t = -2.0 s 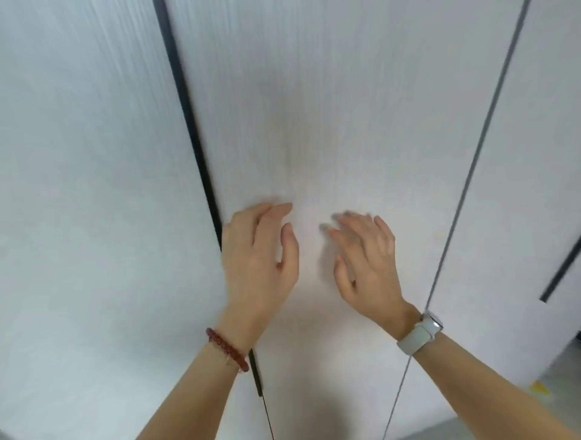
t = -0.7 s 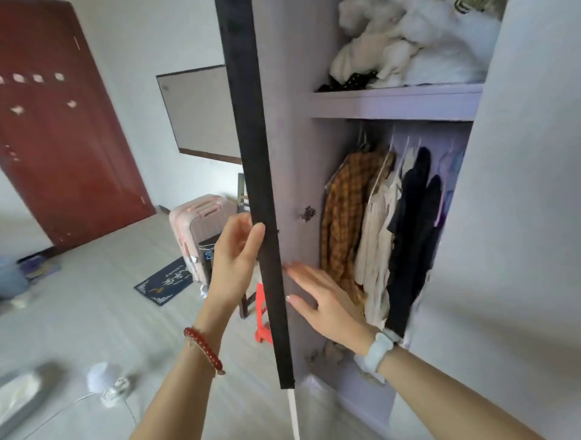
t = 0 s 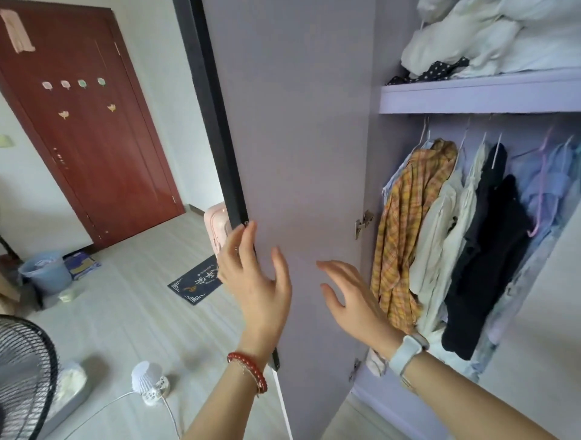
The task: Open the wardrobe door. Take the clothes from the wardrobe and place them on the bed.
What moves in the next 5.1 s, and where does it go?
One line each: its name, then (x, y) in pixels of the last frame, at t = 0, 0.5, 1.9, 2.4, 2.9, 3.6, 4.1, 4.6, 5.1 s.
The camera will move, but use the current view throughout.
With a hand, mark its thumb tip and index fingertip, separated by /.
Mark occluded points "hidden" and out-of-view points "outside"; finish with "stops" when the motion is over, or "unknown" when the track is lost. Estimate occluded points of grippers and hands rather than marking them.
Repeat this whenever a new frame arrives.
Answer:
wardrobe door with long black handle: (300, 191) (314, 166) hidden hidden hidden hidden hidden hidden hidden
left hand: (273, 244)/(253, 219) (499, 233)/(484, 203) unknown
right hand: (323, 281)/(317, 260) (573, 257)/(576, 234) unknown

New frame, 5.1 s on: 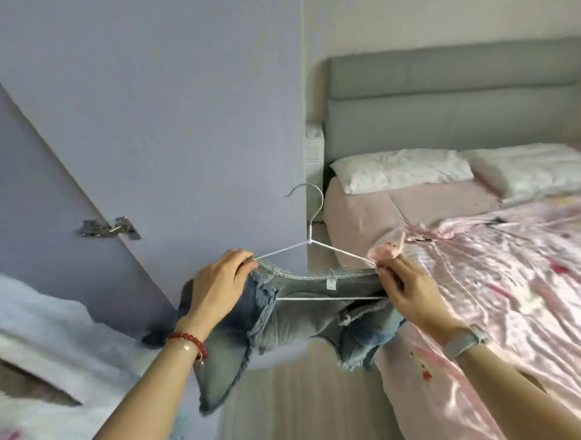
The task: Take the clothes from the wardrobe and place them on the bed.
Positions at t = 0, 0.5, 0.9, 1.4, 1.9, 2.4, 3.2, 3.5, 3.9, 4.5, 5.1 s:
denim jacket on hanger: (295, 318) outside outside outside outside outside outside stops
grey lettered sweater on purple hanger: (126, 325) (126, 325) (126, 325) (126, 325) (126, 325) (126, 325) (126, 325) (126, 325) (126, 325) (90, 289) (112, 293)
left hand: (255, 262)/(253, 259) (513, 366)/(512, 363) outside outside outside outside (444, 324)/(444, 307) (211, 328)/(209, 306) outside outside outside
right hand: (380, 269)/(376, 266) outside unknown

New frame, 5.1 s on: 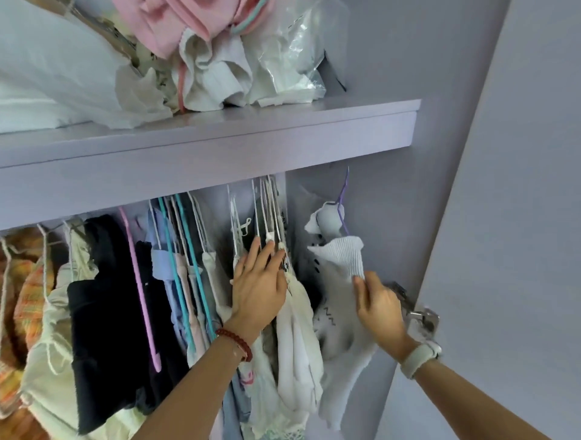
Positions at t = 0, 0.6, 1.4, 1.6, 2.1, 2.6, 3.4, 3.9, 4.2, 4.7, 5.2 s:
grey lettered sweater on purple hanger: (343, 318) outside hidden hidden hidden hidden hidden hidden hidden hidden hidden
blue and cream crochet top on hanger: (304, 340) (304, 340) (304, 340) (304, 340) (304, 340) (304, 340) (304, 340) (304, 340) (328, 301) (320, 290) (409, 428)
left hand: (280, 266)/(282, 244) outside unknown
right hand: (356, 278)/(361, 287) outside unknown

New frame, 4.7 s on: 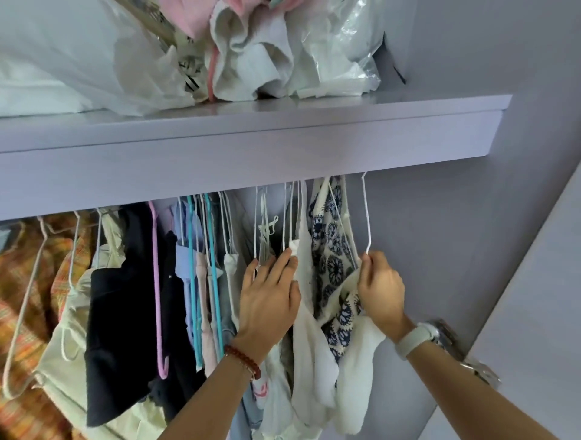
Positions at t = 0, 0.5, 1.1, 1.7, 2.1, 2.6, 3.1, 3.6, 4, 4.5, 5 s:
blue and cream crochet top on hanger: (345, 308) outside outside hidden hidden hidden hidden hidden hidden hidden hidden
white long-sleeved shirt on hanger: (310, 345) (310, 345) (310, 345) (310, 345) (310, 345) (310, 345) (310, 345) (310, 345) (310, 345) (343, 328) (344, 320)
left hand: (293, 282)/(293, 264) (374, 321)/(385, 288) unknown
right hand: (366, 254)/(362, 257) outside unknown

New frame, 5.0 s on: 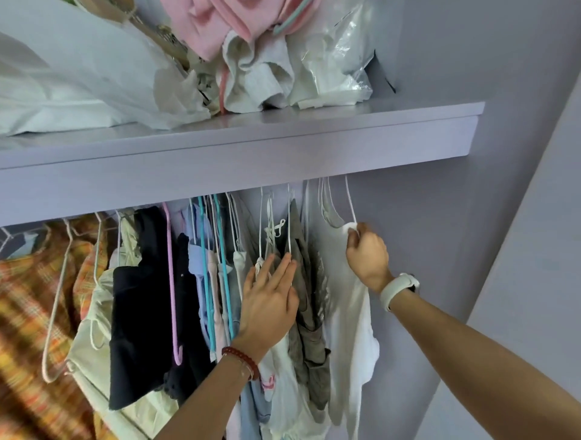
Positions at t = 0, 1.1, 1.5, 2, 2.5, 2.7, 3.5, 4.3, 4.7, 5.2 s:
white long-sleeved shirt on hanger: (345, 313) outside hidden hidden hidden hidden hidden hidden hidden hidden
camouflage trousers on hanger: (309, 327) (309, 327) (309, 327) (309, 327) (309, 327) (309, 327) (309, 327) (309, 327) (312, 304) (314, 287)
left hand: (291, 287)/(290, 268) outside unknown

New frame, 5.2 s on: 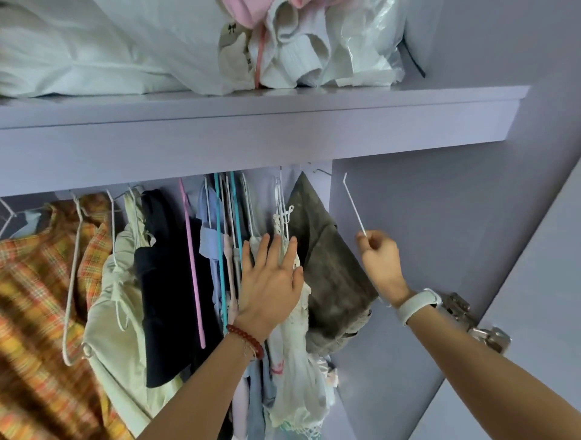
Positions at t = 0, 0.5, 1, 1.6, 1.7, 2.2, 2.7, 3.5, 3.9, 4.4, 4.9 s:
camouflage trousers on hanger: (331, 272) outside outside outside outside hidden hidden hidden hidden hidden hidden
left hand: (298, 263)/(293, 231) (382, 325)/(376, 294) outside unknown
right hand: (360, 232)/(359, 247) (474, 389)/outside unknown

